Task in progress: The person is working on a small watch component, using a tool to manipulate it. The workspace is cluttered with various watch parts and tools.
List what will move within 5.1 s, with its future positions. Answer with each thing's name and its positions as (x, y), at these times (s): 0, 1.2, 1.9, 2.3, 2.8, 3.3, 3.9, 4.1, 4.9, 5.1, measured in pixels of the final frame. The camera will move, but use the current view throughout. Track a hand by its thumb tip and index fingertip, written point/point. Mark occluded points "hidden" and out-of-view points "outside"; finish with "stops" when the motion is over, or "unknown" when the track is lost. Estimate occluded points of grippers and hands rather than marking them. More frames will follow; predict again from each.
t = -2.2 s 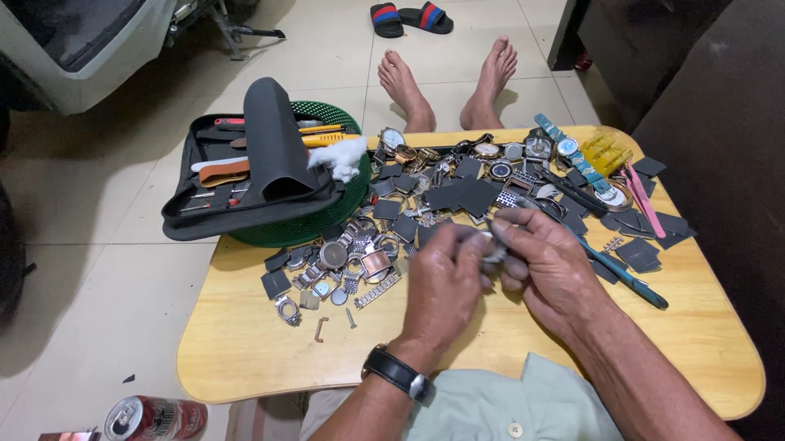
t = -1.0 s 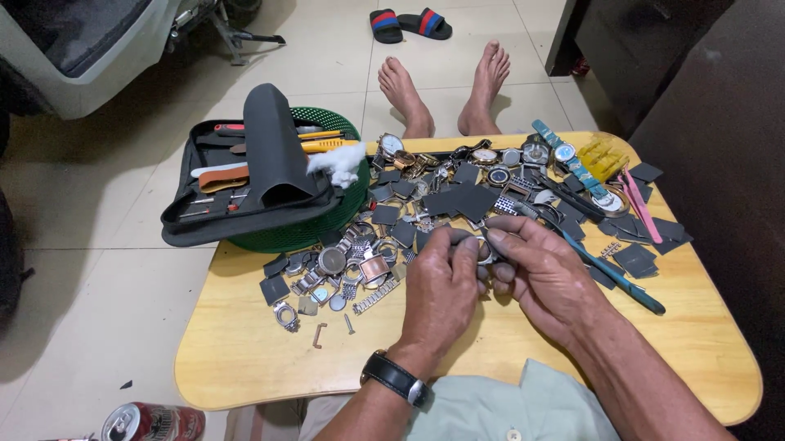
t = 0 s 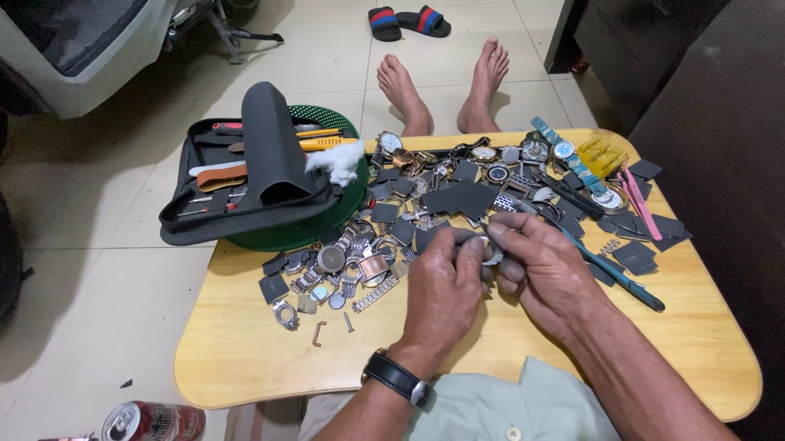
round silver watch case: (489, 251) (491, 254) (486, 253) (473, 246) (489, 254) (475, 251) (474, 251) (490, 253) (482, 260) (482, 260)
small dark sandpaper piece: (492, 236) (491, 238) (490, 237) (484, 245) (489, 237) (482, 247) (481, 252) (490, 235) (480, 251) (481, 254)
left hand: (473, 242)/(483, 242) (472, 244)/(481, 244) (469, 239)/(481, 242) (455, 235)/(468, 239) (467, 243)/(477, 247) (456, 234)/(470, 239) (452, 234)/(462, 232) (469, 242)/(477, 238) (456, 233)/(461, 222) (457, 235)/(462, 221)
right hand: (499, 228)/(496, 217) (498, 229)/(500, 217) (495, 230)/(498, 217) (488, 234)/(491, 219) (495, 227)/(499, 216) (486, 236)/(494, 219) (482, 241)/(491, 222) (497, 226)/(505, 215) (485, 237)/(489, 226) (481, 242)/(486, 226)

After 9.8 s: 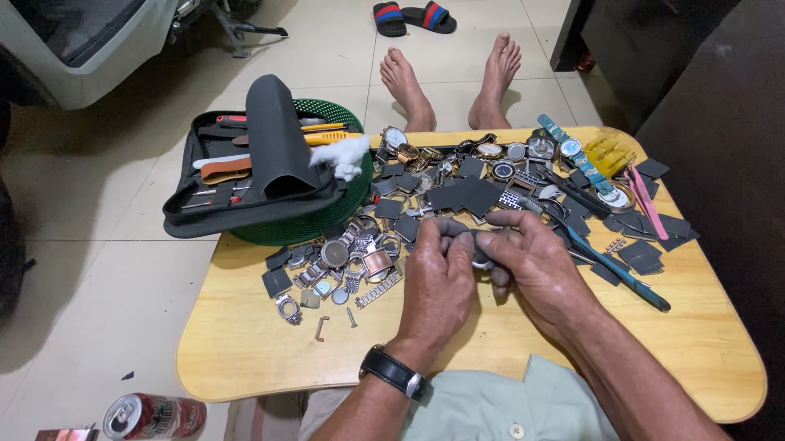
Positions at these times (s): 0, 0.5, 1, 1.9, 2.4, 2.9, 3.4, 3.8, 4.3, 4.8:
small dark sandpaper piece: (481, 246) (488, 235) (486, 246) (494, 234) (498, 233) (489, 244) (494, 232) (495, 228) (498, 236) (494, 229)
left hand: (459, 238)/(465, 231) (476, 237)/(473, 230) (463, 244)/(462, 223) (469, 243)/(474, 232) (476, 243)/(486, 238) (461, 239)/(473, 235) (471, 238)/(482, 235) (475, 240)/(489, 238) (471, 238)/(483, 234) (476, 241)/(484, 243)
right hand: (483, 237)/(491, 220) (493, 229)/(495, 218) (490, 235)/(495, 218) (504, 229)/(506, 211) (506, 225)/(503, 214) (495, 233)/(499, 214) (501, 223)/(501, 210) (502, 222)/(500, 213) (501, 227)/(492, 216) (502, 223)/(500, 214)

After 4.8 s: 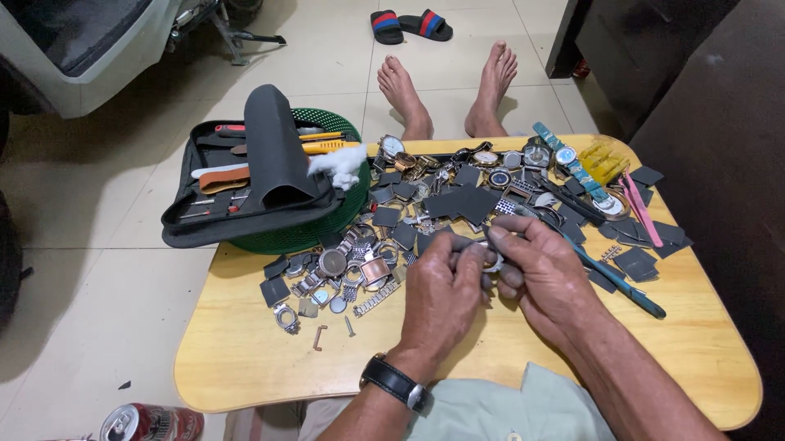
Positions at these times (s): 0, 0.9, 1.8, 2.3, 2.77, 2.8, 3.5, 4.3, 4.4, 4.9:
small dark sandpaper piece: (491, 236) (486, 237) (492, 244) (484, 249) (489, 241) (487, 243) (485, 250) (482, 252) stops
left hand: (473, 249)/(481, 250) (479, 252)/(485, 251) (469, 248)/(477, 248) (458, 241)/(470, 240) (465, 246)/(477, 247) (464, 245)/(476, 245) (465, 245)/(477, 247) (460, 246)/(461, 230) (456, 243)/(456, 227) (451, 240)/(451, 224)
right hand: (499, 231)/(497, 221) (495, 233)/(496, 221) (496, 236)/(504, 219) (486, 244)/(488, 228) (494, 236)/(497, 221) (493, 237)/(496, 221) (488, 242)/(498, 224) (483, 240)/(489, 229) (480, 242)/(481, 233) (481, 249)/(489, 222)

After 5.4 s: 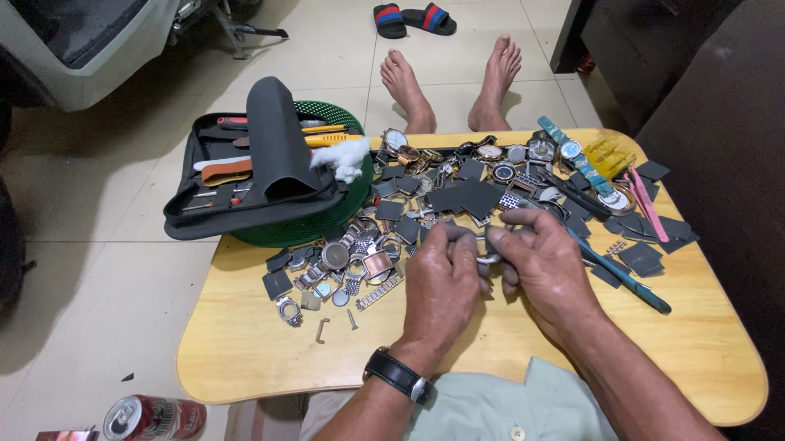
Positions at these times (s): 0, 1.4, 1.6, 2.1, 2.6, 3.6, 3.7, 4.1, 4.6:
round silver watch case: (487, 250) (474, 248) (484, 242) (485, 248) (483, 265) (482, 252) (485, 248) (485, 250) (494, 254)
small dark sandpaper piece: (491, 240) (481, 258) (497, 240) (489, 245) (482, 257) (486, 241) (490, 240) (489, 243) (493, 237)
left hand: (465, 240)/(475, 236) (450, 235)/(460, 220) (471, 243)/(479, 223) (468, 242)/(486, 228) (459, 237)/(461, 222) (463, 239)/(468, 218) (468, 240)/(469, 218) (467, 241)/(481, 236) (475, 245)/(482, 238)
right hand: (496, 232)/(506, 217) (485, 251)/(493, 225) (504, 230)/(513, 218) (494, 236)/(508, 217) (483, 247)/(494, 226) (486, 241)/(501, 218) (496, 233)/(506, 217) (493, 236)/(503, 217) (502, 228)/(510, 216)

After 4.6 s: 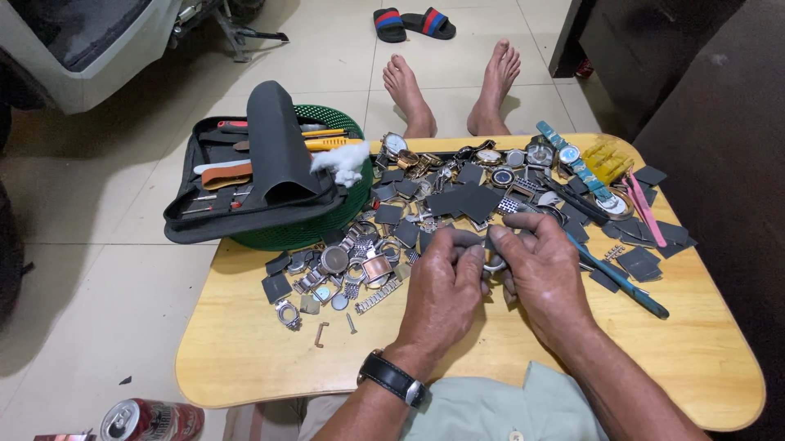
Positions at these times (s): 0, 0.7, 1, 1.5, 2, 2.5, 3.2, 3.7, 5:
round silver watch case: (493, 258) (484, 249) (476, 243) (488, 254) (490, 264) (490, 259) (485, 265) (500, 256) (488, 259)
left hand: (473, 249)/(481, 242) (467, 245)/(464, 223) (462, 244)/(475, 232) (468, 247)/(486, 243) (468, 238)/(468, 228) (468, 246)/(468, 224) (465, 244)/(462, 223) (486, 256)/(471, 227) (469, 245)/(469, 228)
right hand: (501, 232)/(509, 220) (499, 235)/(508, 219) (486, 247)/(490, 227) (496, 234)/(503, 221) (492, 245)/(488, 228) (498, 238)/(503, 223) (488, 247)/(489, 233) (508, 230)/(514, 219) (495, 241)/(498, 225)

